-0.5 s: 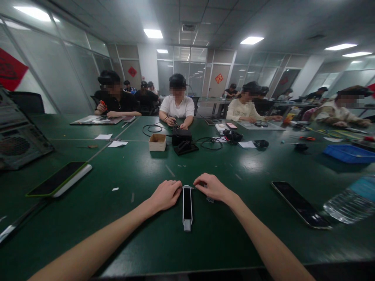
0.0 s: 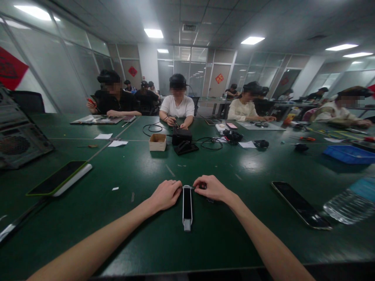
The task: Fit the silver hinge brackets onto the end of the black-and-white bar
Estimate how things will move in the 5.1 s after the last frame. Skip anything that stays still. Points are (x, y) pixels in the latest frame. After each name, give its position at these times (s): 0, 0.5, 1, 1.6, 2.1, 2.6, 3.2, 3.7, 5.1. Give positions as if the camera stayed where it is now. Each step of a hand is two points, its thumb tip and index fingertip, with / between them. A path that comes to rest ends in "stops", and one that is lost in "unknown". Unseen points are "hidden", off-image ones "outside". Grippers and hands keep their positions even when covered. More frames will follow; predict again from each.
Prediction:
right hand: (196, 190)/(194, 189) (197, 191)/(194, 188) (196, 191)/(193, 186) (198, 187)/(195, 183) (210, 180)/(206, 182) (209, 180)/(208, 182) (211, 179)/(210, 181) stops

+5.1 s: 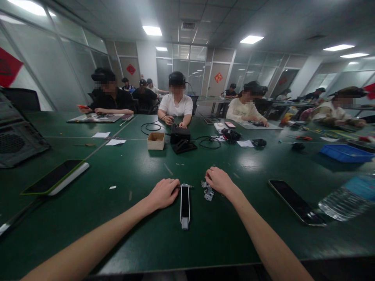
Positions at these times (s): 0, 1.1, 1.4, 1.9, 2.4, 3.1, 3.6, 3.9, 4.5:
small metal washer: hidden hidden hidden (203, 180) (197, 182) (194, 185) stops
right hand: (207, 176)/(207, 178) (207, 176)/(208, 178) (207, 175)/(208, 177) (205, 177)/(206, 179) (198, 184)/(199, 185) (196, 187)/(196, 187) stops

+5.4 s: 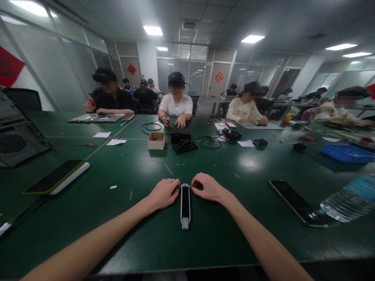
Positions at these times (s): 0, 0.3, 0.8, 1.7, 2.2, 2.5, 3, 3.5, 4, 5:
right hand: (193, 188)/(194, 188) (206, 177)/(205, 178) (214, 178)/(211, 178) (216, 180)/(215, 182) (216, 182)/(215, 183) (216, 182)/(214, 183) (215, 184)/(212, 184) (215, 181)/(212, 182) stops

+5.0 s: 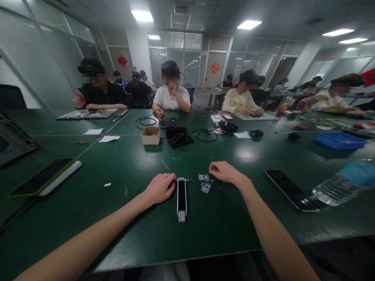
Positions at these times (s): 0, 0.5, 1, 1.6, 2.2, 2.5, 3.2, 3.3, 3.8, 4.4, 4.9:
small metal nut: (210, 171) (211, 170) (195, 169) (178, 180) (177, 181) (176, 181) stops
right hand: (211, 172)/(210, 174) (212, 170)/(211, 172) (197, 171)/(195, 170) (180, 182)/(180, 182) (180, 183)/(180, 183) (190, 175)/(189, 176) (189, 182)/(190, 182) stops

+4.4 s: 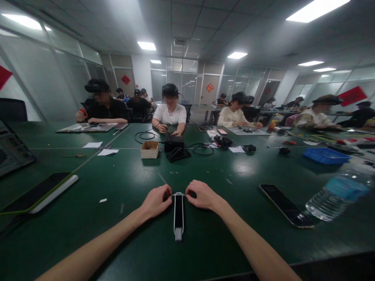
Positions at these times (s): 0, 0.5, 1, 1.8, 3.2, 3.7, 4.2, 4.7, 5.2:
left hand: (171, 197)/(171, 196) (172, 195)/(173, 195) (174, 196)/(175, 196) (175, 196)/(176, 196) (176, 196)/(176, 195) (176, 197)/(176, 195) (176, 198)/(175, 196) (176, 204)/(176, 197) (175, 198)/(175, 195)
right hand: (187, 196)/(188, 197) (188, 196)/(188, 196) (187, 195)/(187, 195) (210, 187)/(207, 187) (205, 189)/(200, 189) (219, 179)/(217, 179) (219, 177)/(218, 178) (213, 176)/(213, 176) (178, 194)/(176, 195)

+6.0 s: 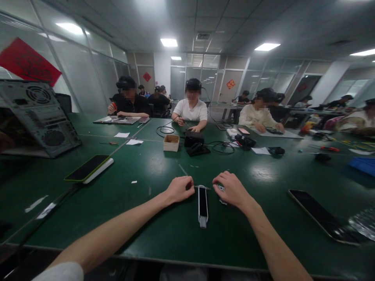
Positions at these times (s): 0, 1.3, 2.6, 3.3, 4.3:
right hand: (213, 185)/(213, 185) (210, 190)/(209, 191) (240, 190)/(238, 190) (239, 198)/(239, 199) (239, 198)/(239, 198)

